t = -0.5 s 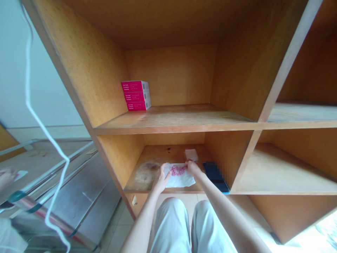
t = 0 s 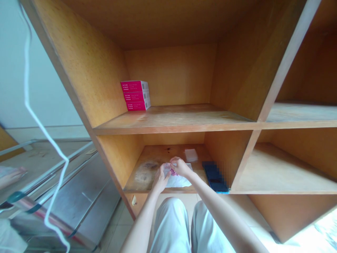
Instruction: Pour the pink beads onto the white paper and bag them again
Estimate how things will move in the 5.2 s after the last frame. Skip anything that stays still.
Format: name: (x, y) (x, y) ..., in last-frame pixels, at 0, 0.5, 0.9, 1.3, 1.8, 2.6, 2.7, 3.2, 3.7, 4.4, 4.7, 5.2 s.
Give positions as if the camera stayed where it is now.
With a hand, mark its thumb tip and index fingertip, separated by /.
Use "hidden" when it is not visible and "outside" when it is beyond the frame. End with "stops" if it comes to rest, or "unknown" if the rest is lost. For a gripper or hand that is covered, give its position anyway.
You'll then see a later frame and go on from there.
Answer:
small clear zip bag: (166, 170) (167, 170) (166, 170) (166, 170) (166, 169) (170, 166) (169, 166) (169, 164) (171, 165) (171, 167) stops
left hand: (169, 172)/(165, 164) (169, 172)/(165, 164) (169, 172)/(165, 164) (169, 172)/(166, 164) (169, 172)/(166, 164) (169, 161)/(169, 159) (168, 159)/(169, 159) (168, 157)/(167, 157) (167, 157)/(168, 158) (168, 159)/(169, 161) (172, 160)/(172, 162) (174, 161)/(174, 161)
right hand: (170, 163)/(170, 167) (188, 167)/(182, 168) (187, 166)/(184, 168) (181, 160)/(179, 161) (169, 164)/(170, 170) (174, 160)/(173, 162) (174, 159)/(173, 162) (175, 157)/(175, 159) (178, 157)/(176, 159) (178, 159)/(176, 161) (178, 160)/(176, 161) (175, 161)/(174, 162)

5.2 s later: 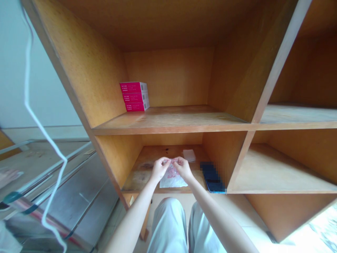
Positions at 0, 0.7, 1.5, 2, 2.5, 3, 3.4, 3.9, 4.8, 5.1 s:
small clear zip bag: (171, 169) (171, 169) (171, 165) (169, 163) (159, 160) stops
left hand: (172, 161)/(172, 161) (170, 162)/(171, 163) (172, 171)/(172, 170) (174, 173)/(164, 161) (163, 167)/(157, 160) (162, 166)/(157, 161) (161, 169)/(159, 163) stops
right hand: (173, 161)/(172, 162) (174, 163)/(173, 165) (176, 160)/(174, 160) (175, 158)/(173, 158) (182, 162)/(179, 162) (184, 166)/(181, 167) (184, 166)/(181, 167) (189, 161)/(188, 153) (187, 160)/(186, 158) (187, 158)/(187, 160)

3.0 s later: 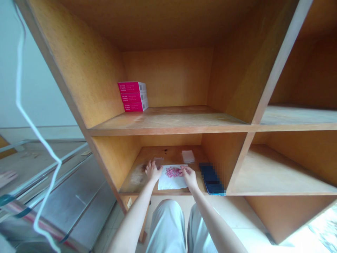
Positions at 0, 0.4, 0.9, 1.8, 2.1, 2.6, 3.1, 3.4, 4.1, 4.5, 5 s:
small clear zip bag: hidden hidden (187, 155) (187, 154) (187, 154) (191, 146) (178, 156) (169, 159) (171, 171) stops
right hand: (183, 167)/(180, 169) (183, 168)/(180, 168) (188, 162)/(187, 155) (186, 162)/(185, 159) (186, 160)/(185, 161) (196, 145)/(194, 144) (188, 153)/(185, 153) (181, 165)/(178, 163) (175, 169)/(172, 171) (171, 174)/(170, 173) (173, 173)/(171, 175)

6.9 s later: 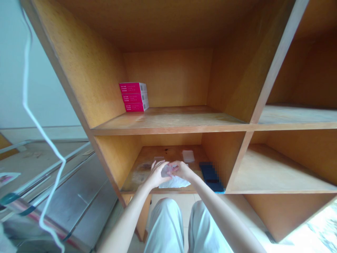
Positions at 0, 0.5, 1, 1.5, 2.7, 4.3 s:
left hand: (170, 178)/(169, 163) (169, 176)/(168, 166) (167, 172)/(163, 164) stops
right hand: (169, 174)/(168, 167) (176, 166)/(173, 166) (184, 169)/(182, 172) (185, 170)/(182, 172) (182, 166)/(178, 168) unknown

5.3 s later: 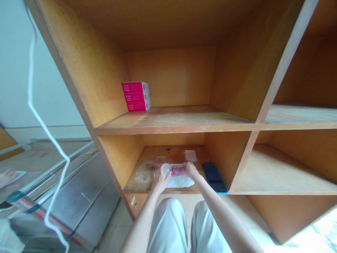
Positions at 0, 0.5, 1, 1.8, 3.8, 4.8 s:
right hand: (185, 168)/(182, 170) (174, 162)/(172, 165) (183, 172)/(180, 174) (173, 165)/(172, 169) (176, 163)/(174, 166) (185, 169)/(182, 170)

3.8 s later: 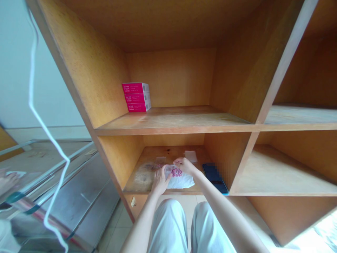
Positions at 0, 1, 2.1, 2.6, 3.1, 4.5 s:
left hand: (170, 175)/(167, 165) (170, 175)/(167, 165) (170, 175)/(167, 165) (170, 174)/(167, 165) (170, 175)/(167, 165) (172, 164)/(173, 167)
right hand: (176, 164)/(174, 167) (186, 170)/(183, 170) (184, 168)/(180, 170) (183, 168)/(181, 169) (170, 166)/(171, 172) (176, 164)/(176, 168)

